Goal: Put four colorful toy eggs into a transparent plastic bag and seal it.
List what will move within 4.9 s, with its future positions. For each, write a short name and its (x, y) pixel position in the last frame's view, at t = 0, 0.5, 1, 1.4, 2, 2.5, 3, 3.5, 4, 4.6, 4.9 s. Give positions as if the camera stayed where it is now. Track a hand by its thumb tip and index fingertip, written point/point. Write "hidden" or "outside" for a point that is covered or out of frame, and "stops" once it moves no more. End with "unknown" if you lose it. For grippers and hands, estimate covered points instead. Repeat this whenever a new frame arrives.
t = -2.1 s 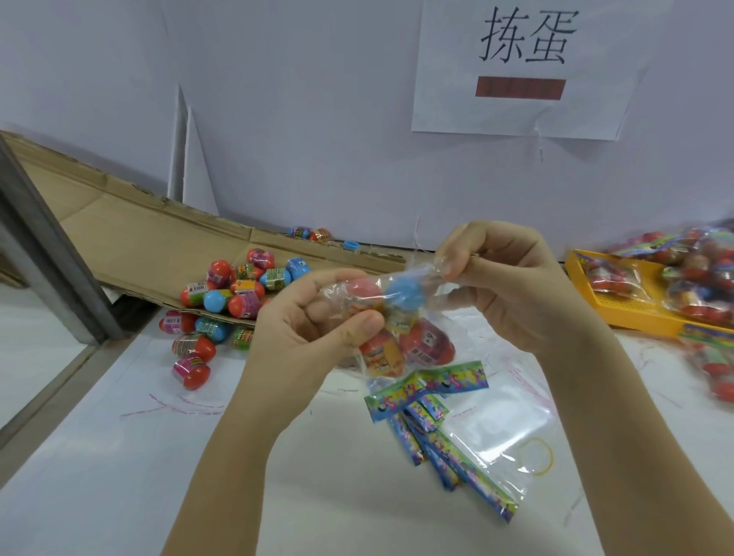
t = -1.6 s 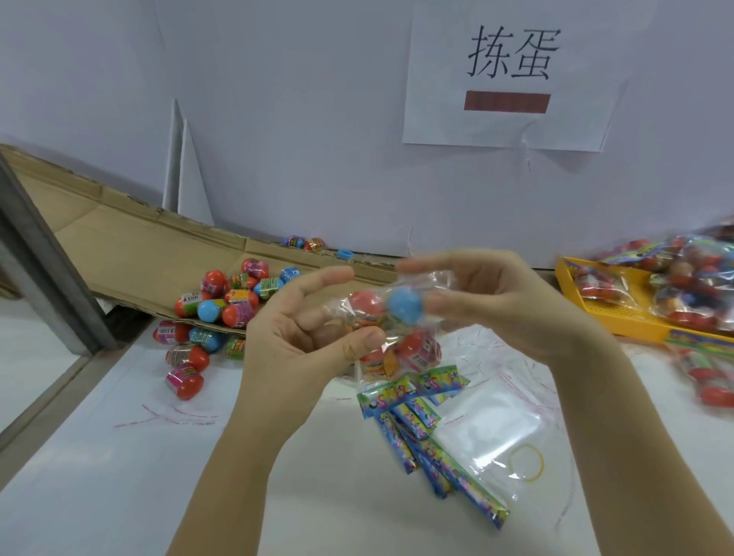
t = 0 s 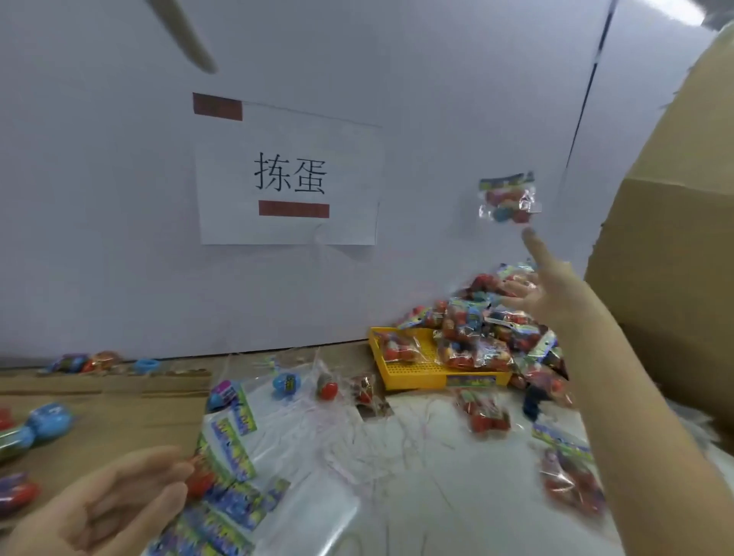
clear plastic bag with colorful header: (292, 522) (292, 522) outside (307, 436) (208, 492) (174, 508) (149, 481) (54, 507) (111, 463) (98, 495) (90, 489)
red toy egg with orange label: (198, 478) (198, 478) (198, 478) (198, 478) hidden hidden hidden (197, 475) (176, 385) (128, 415) (121, 446)

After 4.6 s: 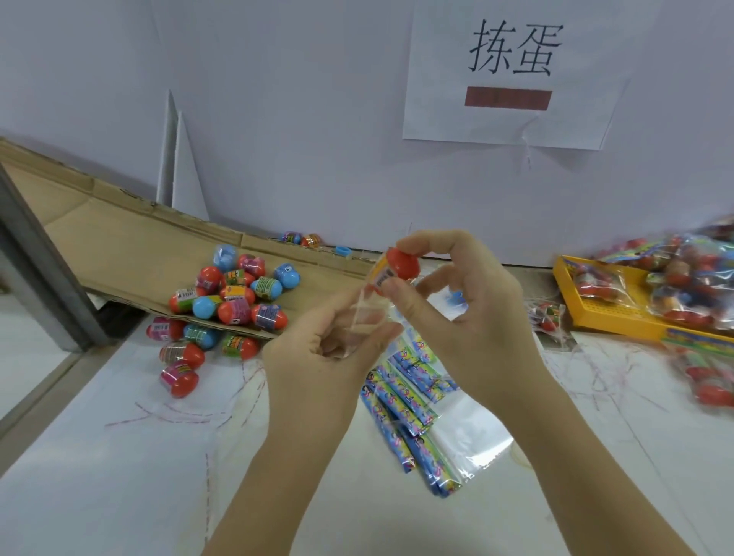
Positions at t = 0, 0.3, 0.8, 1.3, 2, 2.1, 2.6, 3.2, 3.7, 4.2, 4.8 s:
clear plastic bag with colorful header: (367, 327) (367, 319) (372, 330) (385, 307) (302, 295) (299, 298) (359, 296) (386, 307) (402, 324) (400, 316) (391, 312)
red toy egg with orange label: (393, 268) (379, 295) (356, 339) (359, 319) (290, 317) (285, 319) (337, 322) (361, 337) (376, 325) (366, 327) (367, 330)
blue toy egg: hidden hidden hidden hidden hidden hidden (444, 206) (410, 254) (404, 287) (413, 281) (403, 309)
left hand: (399, 320)/(370, 270) (388, 312)/(369, 264) (366, 301)/(345, 271) (371, 312)/(373, 297) (311, 295)/(311, 278) (310, 299)/(304, 283) (379, 324)/(353, 278) (407, 347)/(386, 281) (405, 328)/(402, 301) (410, 322)/(387, 281) (409, 332)/(399, 287)
right hand: (385, 281)/(396, 250) (366, 311)/(371, 289) (379, 288)/(417, 199) (370, 311)/(368, 296) (414, 284)/(417, 269) (419, 290)/(422, 282) (437, 178)/(445, 178) (400, 261)/(397, 224) (433, 244)/(408, 226) (369, 285)/(374, 285) (398, 281)/(392, 280)

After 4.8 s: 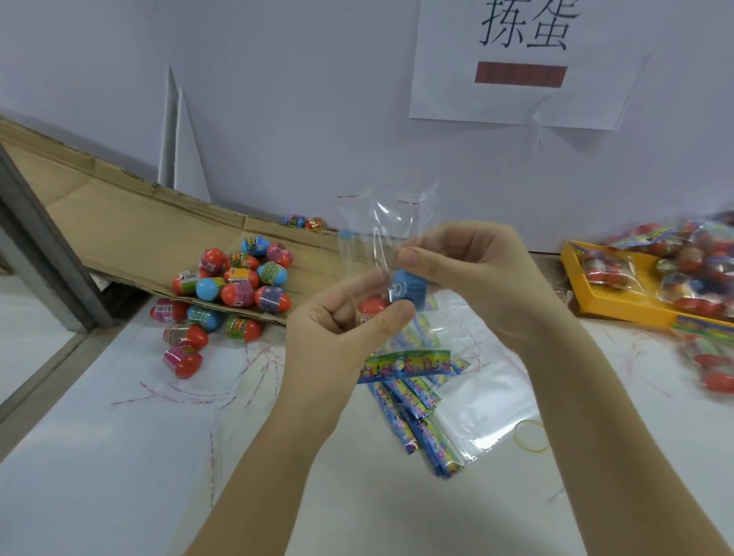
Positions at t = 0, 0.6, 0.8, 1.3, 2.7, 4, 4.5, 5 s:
clear plastic bag with colorful header: (396, 292) (375, 296) (351, 296) (347, 300) (393, 325) (324, 296) (305, 297) (333, 293)
red toy egg with orange label: (372, 311) (367, 348) (346, 340) (345, 343) (362, 339) hidden (303, 332) (337, 329)
blue toy egg: (408, 289) (398, 313) (374, 302) (371, 312) hidden hidden (319, 301) (360, 295)
blue toy egg: (467, 274) (467, 274) (467, 274) (468, 280) (385, 307) hidden (280, 289) (308, 279)
blue toy egg with purple label: (408, 270) (408, 270) (408, 270) (408, 270) hidden hidden (408, 273) (452, 240)
left hand: (414, 312)/(405, 267) (406, 302)/(399, 282) (363, 290)/(369, 283) (376, 298)/(370, 275) (427, 314)/(411, 307) unknown
right hand: (404, 260)/(398, 260) (377, 276)/(371, 276) (465, 196)/(437, 193) (473, 284)/(467, 267) (379, 289)/(383, 283) (355, 275)/(345, 260) (425, 256)/(415, 251) (433, 239)/(451, 221)

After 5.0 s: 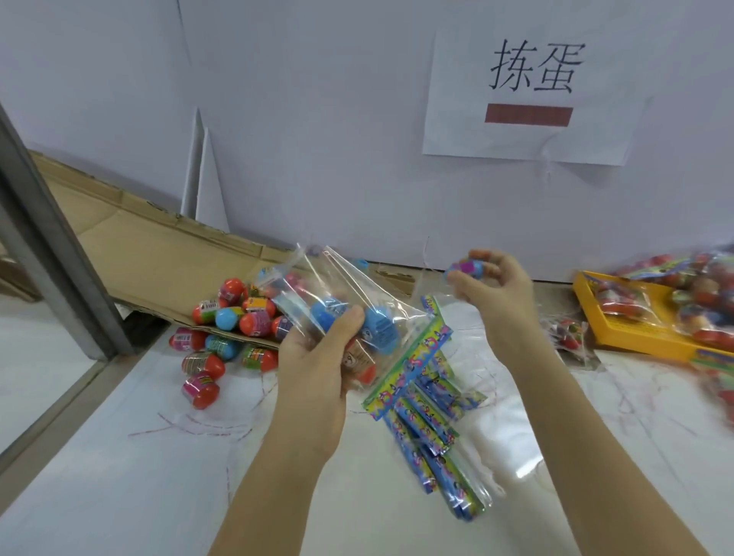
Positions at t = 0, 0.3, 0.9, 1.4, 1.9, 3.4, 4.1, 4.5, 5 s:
clear plastic bag with colorful header: (353, 327) (393, 353) (405, 351) (411, 339) (408, 330) (393, 347) (388, 341) (397, 348) (409, 348)
red toy egg with orange label: (357, 363) (385, 400) (377, 366) (383, 370) (376, 366) (386, 388) (379, 384) (384, 393) (397, 386)
blue toy egg: (380, 329) (409, 371) (420, 361) hidden hidden (418, 364) (411, 358) (422, 374) (436, 370)
blue toy egg: (331, 315) (373, 340) (391, 333) (398, 343) (393, 340) (362, 335) (345, 333) (364, 338) (380, 342)
blue toy egg with purple label: (466, 272) (440, 252) (428, 267) (442, 247) (426, 305) (397, 317) (379, 308) (401, 318) (413, 322)
left hand: (359, 313)/(354, 297) (409, 343)/(408, 329) (421, 342)/(404, 303) (431, 350)/(418, 313) (429, 348)/(416, 304) (406, 327)/(395, 285) (396, 324)/(379, 285) (415, 334)/(404, 294) (352, 302)/(355, 290)
right hand: (448, 271)/(465, 254) (434, 264)/(431, 217) (406, 285)/(416, 252) (435, 249)/(439, 229) (412, 320)/(413, 299) (415, 319)/(418, 312) (410, 329)/(400, 322) (416, 297)/(412, 290) (426, 283)/(429, 294)

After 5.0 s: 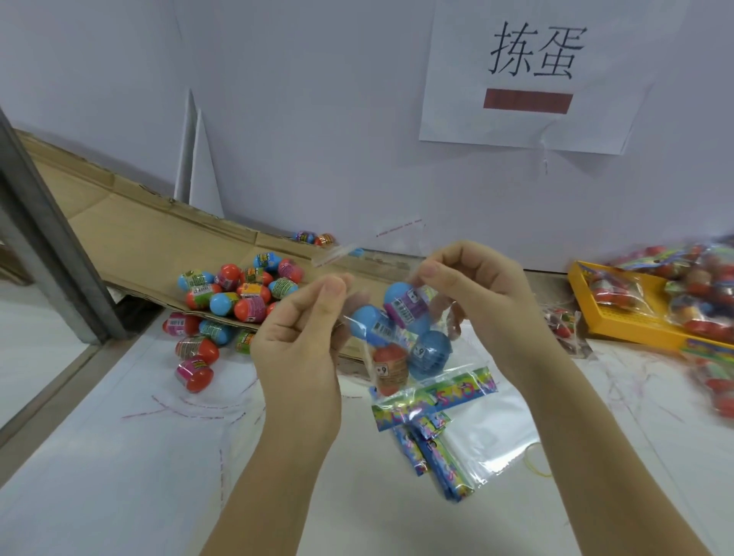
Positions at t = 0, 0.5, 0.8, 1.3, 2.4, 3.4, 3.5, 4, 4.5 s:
clear plastic bag with colorful header: (401, 332) (393, 345) (401, 368) (403, 366) (351, 377) (397, 338) (402, 330) (398, 338) (393, 342)
red toy egg with orange label: (389, 369) (379, 385) (382, 391) hidden (337, 401) (374, 364) (382, 360) (373, 367) (365, 363)
blue toy egg: (428, 354) (416, 372) (409, 393) (401, 394) (368, 397) (413, 355) (425, 352) (415, 361) (410, 364)
blue toy egg: (373, 326) (372, 335) (389, 351) (399, 361) (349, 360) (376, 325) (387, 314) (378, 320) (374, 318)
blue toy egg with purple label: (406, 307) (405, 322) (410, 349) (411, 340) (367, 350) (407, 310) (420, 302) (414, 313) (414, 314)
left hand: (344, 285)/(348, 274) (348, 292)/(337, 272) (376, 299)/(368, 264) (394, 310)/(394, 283) (342, 303)/(339, 286) (345, 275)/(330, 250) (360, 286)/(354, 258) (345, 301)/(356, 308) (343, 294)/(354, 283)
right hand: (419, 268)/(423, 279) (415, 266)/(424, 252) (385, 272)/(374, 269) (416, 267)/(416, 283) (498, 351)/(496, 353) (410, 288)/(401, 281) (428, 278)/(415, 271) (419, 284)/(408, 277) (438, 294)/(431, 291)

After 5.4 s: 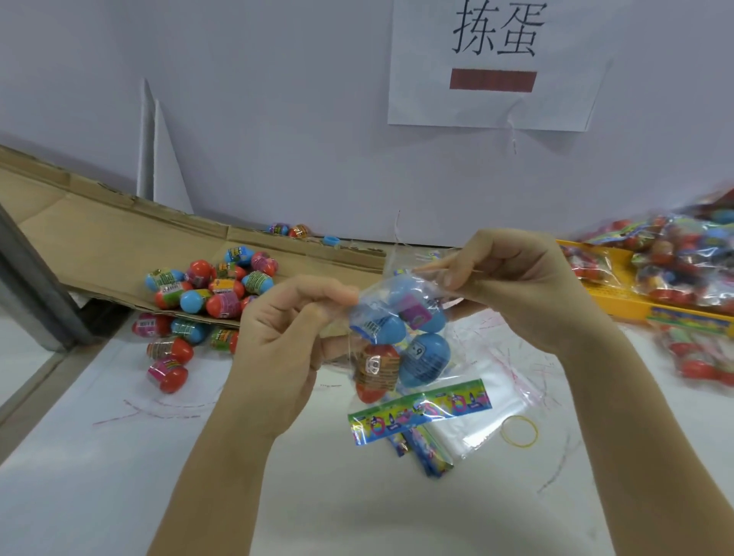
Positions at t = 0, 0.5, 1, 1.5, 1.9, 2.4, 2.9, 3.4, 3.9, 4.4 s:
clear plastic bag with colorful header: (401, 350) (402, 344) (402, 340) (400, 337) (447, 335) (418, 317) (380, 333) (388, 330) (383, 331) (399, 321)
red toy egg with orange label: (376, 371) (379, 368) (377, 367) (374, 358) (442, 367) (397, 337) (354, 346) (357, 340) (358, 349) (381, 343)
blue toy egg: (423, 360) (425, 355) (423, 353) (420, 349) (474, 333) (440, 325) (397, 346) (399, 346) (400, 341) (420, 327)
blue toy egg: (377, 323) (379, 321) (372, 322) (375, 313) (427, 326) (391, 293) (363, 302) (373, 302) (359, 308) (380, 301)
blue toy egg with purple label: (415, 304) (418, 303) (408, 301) (413, 297) (456, 291) (431, 279) (404, 300) (413, 300) (400, 300) (418, 287)
left hand: (351, 301)/(359, 304) (337, 304)/(350, 323) (336, 296)/(346, 338) (380, 318)/(373, 280) (332, 297)/(352, 309) (360, 291)/(365, 294) (330, 273)/(345, 280) (340, 275)/(345, 289) (330, 270)/(351, 288) (305, 268)/(317, 289)
right hand: (437, 288)/(452, 288) (449, 280)/(461, 287) (439, 275)/(450, 282) (438, 275)/(459, 277) (458, 259)/(475, 259) (455, 258)/(460, 255) (435, 293)/(439, 285) (420, 329)/(395, 280) (416, 323)/(391, 271) (438, 276)/(435, 277)

